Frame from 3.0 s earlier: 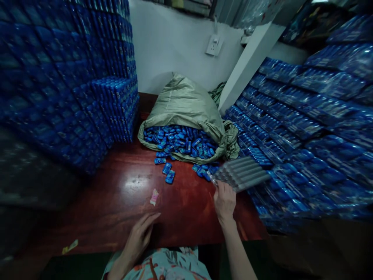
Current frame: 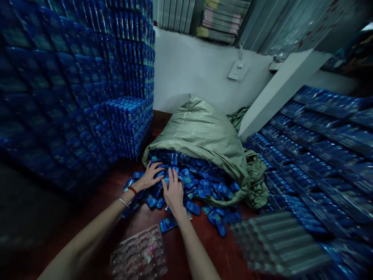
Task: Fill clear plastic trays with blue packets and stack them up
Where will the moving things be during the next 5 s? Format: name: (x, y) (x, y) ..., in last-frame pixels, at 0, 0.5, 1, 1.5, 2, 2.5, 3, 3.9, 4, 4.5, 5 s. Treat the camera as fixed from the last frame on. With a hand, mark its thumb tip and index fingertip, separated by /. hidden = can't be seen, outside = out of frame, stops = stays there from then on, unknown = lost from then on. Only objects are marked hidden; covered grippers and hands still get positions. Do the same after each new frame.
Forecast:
clear plastic tray: (139, 255) (139, 255) (139, 255) (139, 255) (139, 255) (139, 255) (139, 255) (139, 255) (139, 255) (139, 255) (117, 275)
green woven sack: (199, 142) (200, 139) (198, 130) (199, 132) (204, 132) (204, 126) (206, 128) (201, 138) stops
blue packet: hidden hidden hidden hidden hidden hidden hidden hidden hidden (103, 214) (105, 229)
left hand: (163, 176)/(166, 171) (150, 192)/(155, 186) (164, 160)/(156, 148) (172, 149)/(165, 138) (180, 123)/(178, 132) (193, 121)/(190, 122) (194, 121)/(196, 123) (166, 164)/(169, 159) (149, 187)/(153, 183) (100, 222)/(101, 210) (98, 235)/(100, 223)
right hand: (164, 181)/(169, 169) (206, 148)/(200, 150) (224, 121)/(222, 119) (208, 131)/(205, 132) (212, 154)/(220, 146) (235, 132)/(234, 133) (213, 141)/(211, 141) (172, 169)/(174, 163) (168, 176)/(169, 170) (157, 204)/(153, 198) (150, 253)/(143, 247)

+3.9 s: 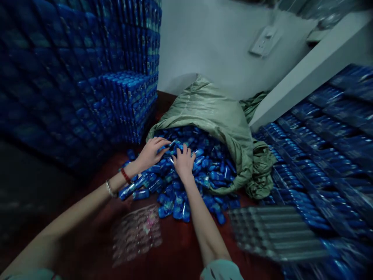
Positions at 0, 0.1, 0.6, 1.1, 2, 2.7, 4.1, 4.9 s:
clear plastic tray: (136, 233) (136, 233) (136, 233) (120, 242) (92, 249) stops
blue packet: hidden hidden (105, 191) (108, 204) (101, 232) (109, 233) (102, 236) hidden
blue packet: hidden hidden hidden (156, 208) (145, 232) (137, 239) (119, 239) (113, 229)
left hand: (168, 149)/(172, 144) (149, 170)/(153, 167) (102, 198)/(103, 187) (100, 208)/(102, 198) (97, 234)/(100, 229) (103, 245)/(109, 230) (98, 244)/(105, 230) (110, 225)/(122, 221)
right hand: (175, 155)/(177, 149) (170, 162)/(171, 156) (157, 187)/(154, 181) (148, 229)/(142, 223) (145, 241)/(148, 234) (142, 240)/(142, 232) (128, 238)/(131, 236) (129, 224)/(130, 219)

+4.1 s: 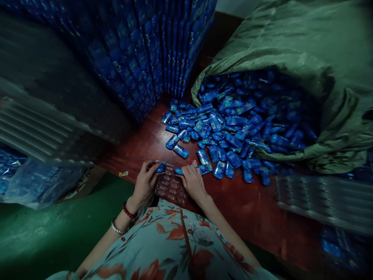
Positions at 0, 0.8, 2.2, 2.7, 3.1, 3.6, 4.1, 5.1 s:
blue packet: (160, 168) hidden hidden hidden hidden (173, 157) stops
blue packet: (180, 171) (177, 163) (184, 158) stops
blue packet: (172, 142) (172, 142) (169, 158) (170, 154) (172, 153) stops
blue packet: (181, 152) (181, 152) (179, 162) (180, 158) (181, 154) stops
blue packet: hidden hidden hidden hidden hidden (208, 158) (185, 164) (183, 164)
left hand: (159, 172)/(162, 165) (165, 162)/(173, 161) (159, 168)/(169, 161) (168, 167)/(175, 163) (167, 162)/(174, 154) (203, 173)/(204, 171) (159, 166)/(164, 158) (208, 179)/(207, 169)
right hand: (179, 173)/(180, 173) (179, 164)/(179, 162) (186, 173)/(180, 166) (180, 167)/(175, 163) (187, 164)/(184, 155) (206, 159)/(206, 150) (186, 168)/(182, 162) (227, 171)/(234, 169)

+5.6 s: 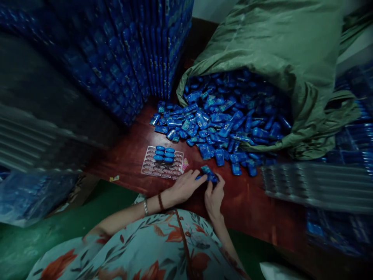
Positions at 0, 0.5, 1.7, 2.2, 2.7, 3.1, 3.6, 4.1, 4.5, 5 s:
blue packet: (204, 172) (152, 162) (162, 169) (158, 168) (159, 163) (160, 158) stops
blue packet: (213, 178) hidden (169, 169) (169, 169) (171, 164) (171, 159) stops
blue packet: hidden hidden hidden hidden hidden hidden hidden (128, 155) (127, 153) (148, 177)
left hand: (196, 181)/(204, 176) (149, 171)/(157, 164) (158, 175)/(164, 174) (153, 173)/(162, 168) (159, 174)/(166, 169) (179, 139)/(183, 127) (149, 152)/(155, 143) (132, 161)/(126, 147) (128, 156)/(126, 151) (146, 176)/(148, 171)
right hand: (209, 179)/(212, 173) (177, 169)/(168, 165) (174, 171)/(168, 168) (174, 172)/(167, 169) (172, 173)/(167, 168) (183, 135)/(184, 124) (188, 156)/(189, 142) (199, 162)/(200, 154) (165, 192)/(161, 187) (188, 162)/(189, 157)

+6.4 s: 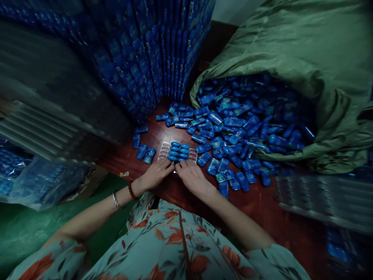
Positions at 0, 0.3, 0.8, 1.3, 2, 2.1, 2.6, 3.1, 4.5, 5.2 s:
blue packet: (150, 156) (150, 156) (153, 156) (166, 170) (169, 169) (170, 168) (168, 171) stops
blue packet: (204, 159) (204, 159) (201, 161) (190, 173) (180, 171) stops
blue packet: (142, 152) (142, 152) (142, 152) (142, 152) (142, 152) (142, 152) (143, 147) (158, 141) (162, 143) (161, 147)
blue packet: (203, 148) (203, 148) (203, 148) (203, 148) (203, 148) (203, 148) (199, 139) (198, 150) (192, 149) (191, 149)
left hand: (170, 169)/(175, 167) (168, 168)/(176, 163) (154, 158)/(156, 152) (161, 173)/(165, 169) (166, 176)/(174, 170) (164, 174)/(171, 167) (145, 151)/(143, 145) (159, 141)/(156, 138) (160, 142)/(160, 144) (145, 138)/(146, 136)
right hand: (182, 169)/(177, 168) (183, 169)/(177, 162) (209, 163)/(198, 156) (194, 176)/(191, 170) (182, 177)/(175, 168) (191, 174)/(183, 163) (205, 150)/(196, 144) (202, 154)/(203, 148) (198, 152)/(187, 144) (203, 142)/(198, 137)

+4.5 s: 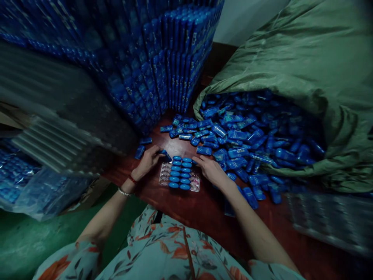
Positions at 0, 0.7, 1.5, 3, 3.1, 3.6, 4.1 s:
blue packet: (140, 152) (141, 148) (154, 165) (164, 164) stops
blue packet: hidden hidden (216, 175) (194, 167) stops
blue packet: (146, 141) (146, 141) (146, 141) (146, 141) (146, 141) (146, 141) (146, 160)
blue packet: hidden hidden hidden hidden hidden (205, 150) (213, 167)
left hand: (163, 154)/(164, 156) (149, 150)/(150, 147) (153, 167)/(154, 162) (159, 167)/(166, 165) (160, 167)/(168, 164) (153, 152)/(157, 147) (148, 163)/(150, 155)
right hand: (202, 165)/(190, 156) (207, 155)/(201, 150) (216, 177)/(216, 170) (195, 170)/(193, 166) (195, 170)/(192, 165) (206, 156)/(203, 150) (215, 171)/(215, 164)

